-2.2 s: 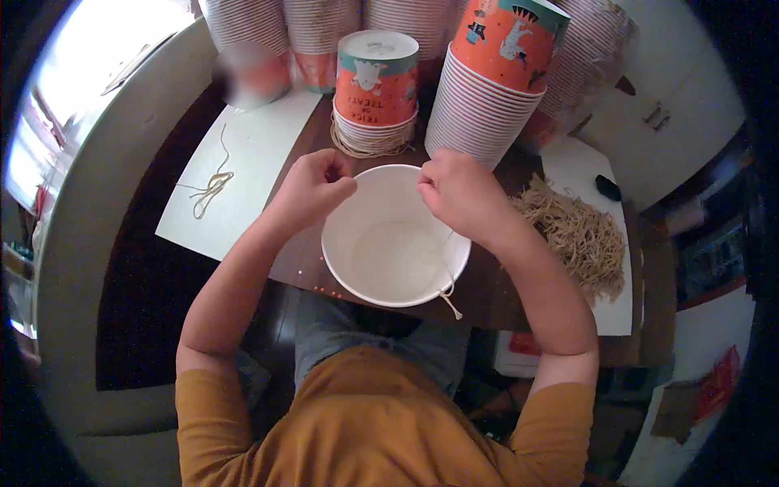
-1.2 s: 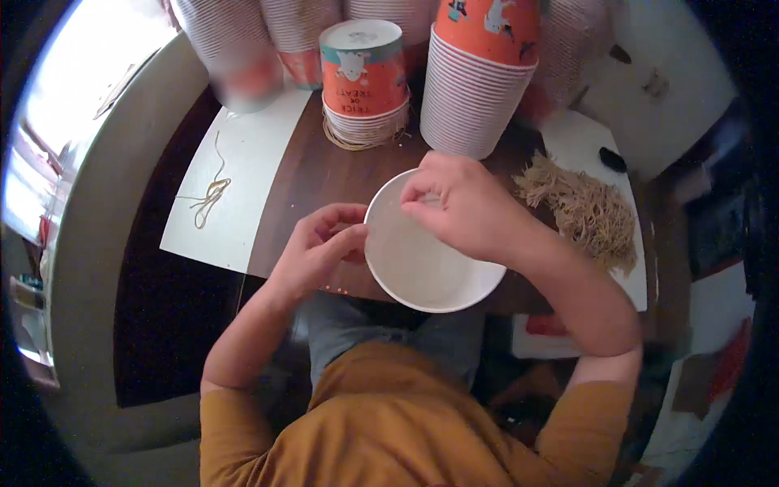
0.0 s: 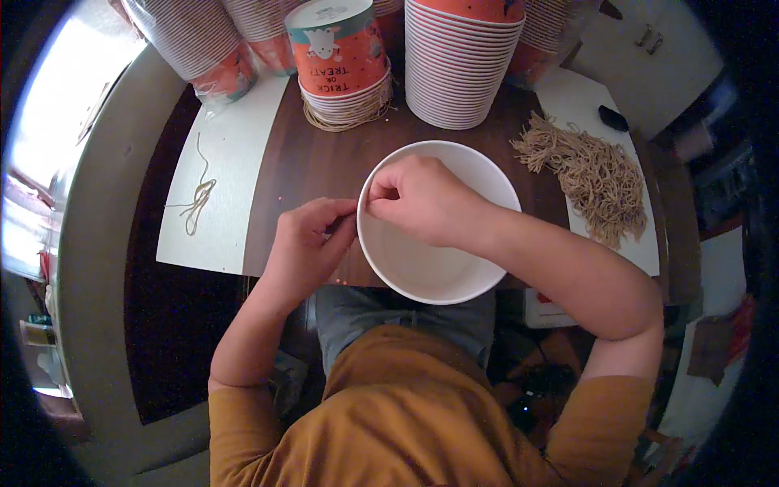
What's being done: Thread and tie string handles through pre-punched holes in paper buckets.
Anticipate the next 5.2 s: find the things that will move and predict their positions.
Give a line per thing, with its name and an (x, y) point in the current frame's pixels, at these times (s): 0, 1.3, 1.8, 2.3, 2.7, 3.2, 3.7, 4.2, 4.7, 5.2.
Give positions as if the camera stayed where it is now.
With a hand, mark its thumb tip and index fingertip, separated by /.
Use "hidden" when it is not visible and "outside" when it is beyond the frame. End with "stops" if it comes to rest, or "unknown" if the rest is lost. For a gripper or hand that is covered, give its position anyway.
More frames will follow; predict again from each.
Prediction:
orange paper bucket: (438, 231) (452, 197) (467, 177) (443, 191) (406, 174) (347, 170) (347, 169) (346, 170) (349, 168) (342, 170)
twine string: (364, 202) (401, 221) (415, 220) (404, 250) (385, 240) (360, 235) (365, 235) (362, 235) (363, 233) (351, 244)
left hand: (352, 219)/(356, 203) (400, 241)/(409, 232) (415, 239)/(422, 231) (390, 250)/(389, 240) (376, 247)/(375, 241) (357, 245)/(352, 241) (359, 248)/(353, 240) (359, 251)/(352, 240) (361, 252)/(355, 241) (344, 263)/(338, 256)
right hand: (374, 206)/(378, 209) (444, 214)/(439, 199) (444, 239)/(440, 228) (419, 270)/(420, 261) (414, 254)/(412, 246) (375, 244)/(365, 240) (383, 230)/(367, 233) (375, 237)/(364, 235) (377, 233)/(365, 234) (375, 228)/(360, 231)

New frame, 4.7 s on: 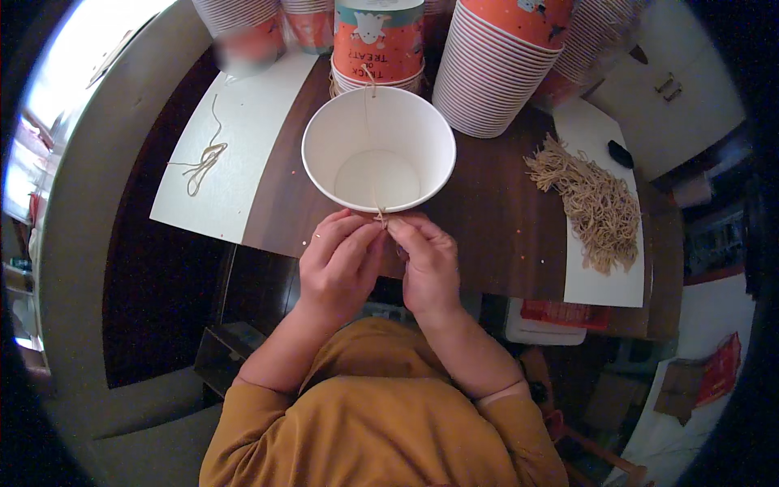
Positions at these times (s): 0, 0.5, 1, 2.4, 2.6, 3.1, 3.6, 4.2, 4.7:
orange paper bucket: (379, 152) (371, 152) (367, 149) (397, 199) (392, 242) outside (369, 10) (367, 38) (372, 32)
orange paper bucket: (516, 22) (516, 22) (516, 22) (516, 22) (516, 22) (516, 22) (516, 22) (516, 22) outside
twine string: (381, 218) (368, 227) (351, 220) (384, 232) (474, 247) (368, 38) hidden hidden hidden
left hand: (377, 237)/(375, 225) (358, 245)/(355, 237) (348, 240)/(349, 235) (298, 224)/(316, 199) (307, 195)/(334, 170) outside (348, 48)/(346, 21) (382, 28)/outside (376, 71)/(337, 22)
right hand: (394, 220)/(381, 220) (392, 215)/(377, 216) (386, 235)/(398, 206) (395, 129)/(415, 150) (417, 168)/(408, 148) outside (363, 83)/(386, 26) (381, 40)/(429, 11) outside

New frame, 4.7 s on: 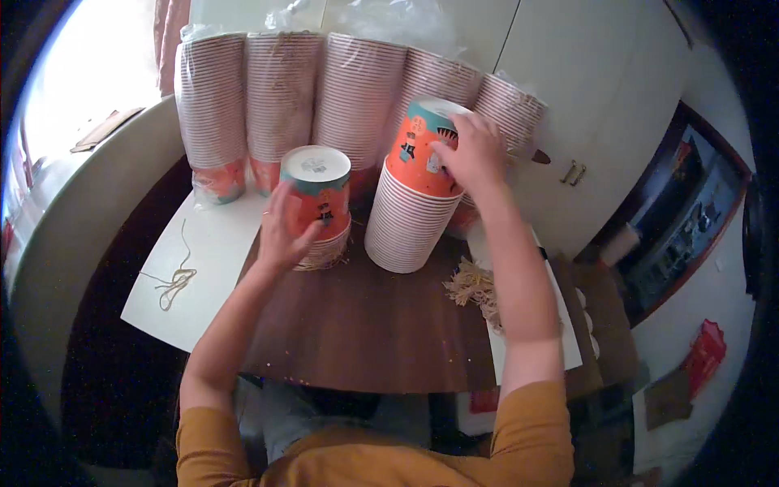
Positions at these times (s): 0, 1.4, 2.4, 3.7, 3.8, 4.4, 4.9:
orange paper bucket: (430, 149) (375, 318) (393, 334) (373, 327) stops
twine string: hidden hidden (435, 285) (370, 379) stops
left hand: (319, 226)/(290, 182) (338, 362)/(340, 353) (418, 303)/(414, 291) (338, 395)/(348, 376) stops
right hand: (436, 140)/(452, 117) (502, 281)/(507, 284) (470, 247)/(459, 250) (377, 375)/(378, 374) (376, 375)/(376, 373) stops

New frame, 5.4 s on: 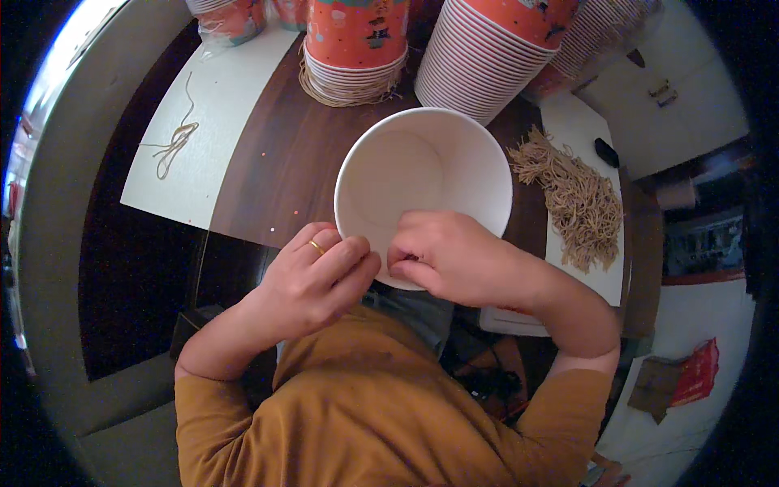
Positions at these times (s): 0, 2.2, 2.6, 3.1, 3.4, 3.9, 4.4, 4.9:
orange paper bucket: (424, 195) (443, 190) (443, 188) (401, 121) (399, 127) (390, 139) (351, 128) (345, 122)
twine string: (389, 273) (400, 250) (390, 262) (380, 210) (392, 222) (367, 229) (342, 205) (337, 201)
left hand: (355, 284)/(371, 258) (384, 274)/(400, 256) (377, 248)/(391, 230) (383, 198)/(395, 186) (379, 209)/(389, 195) (362, 223)/(361, 215) (332, 214)/(325, 206) (331, 196)/(326, 191)
right hand: (399, 271)/(403, 265) (384, 295)/(382, 285) (403, 316)/(421, 274) (400, 213)/(412, 184) (407, 208)/(417, 199) (385, 220)/(393, 215) (357, 211)/(366, 204) (352, 206)/(355, 189)

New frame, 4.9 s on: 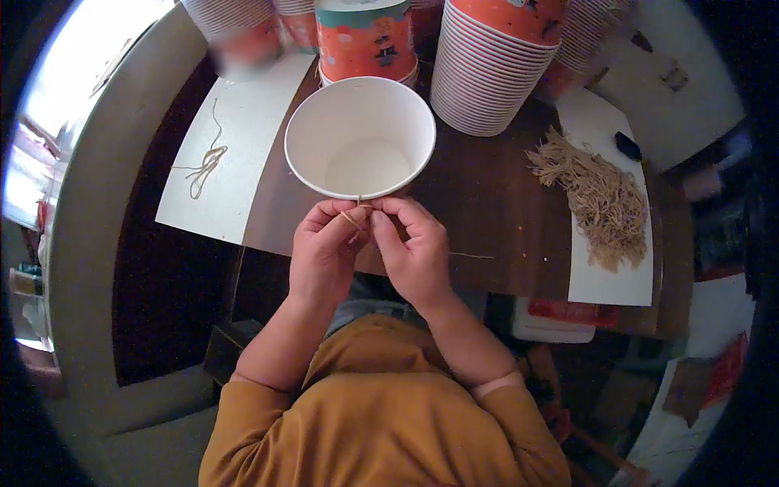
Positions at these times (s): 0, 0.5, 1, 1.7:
orange paper bucket: (360, 139) (346, 142) (326, 148) (313, 144)
twine string: (359, 213) (346, 212) (346, 221) (330, 219)
left hand: (353, 209)/(349, 205) (339, 214)/(332, 208) (336, 222)/(333, 212) (328, 216)/(322, 214)
right hand: (373, 217)/(376, 201) (360, 209)/(351, 201) (358, 210)/(347, 207) (340, 210)/(327, 212)

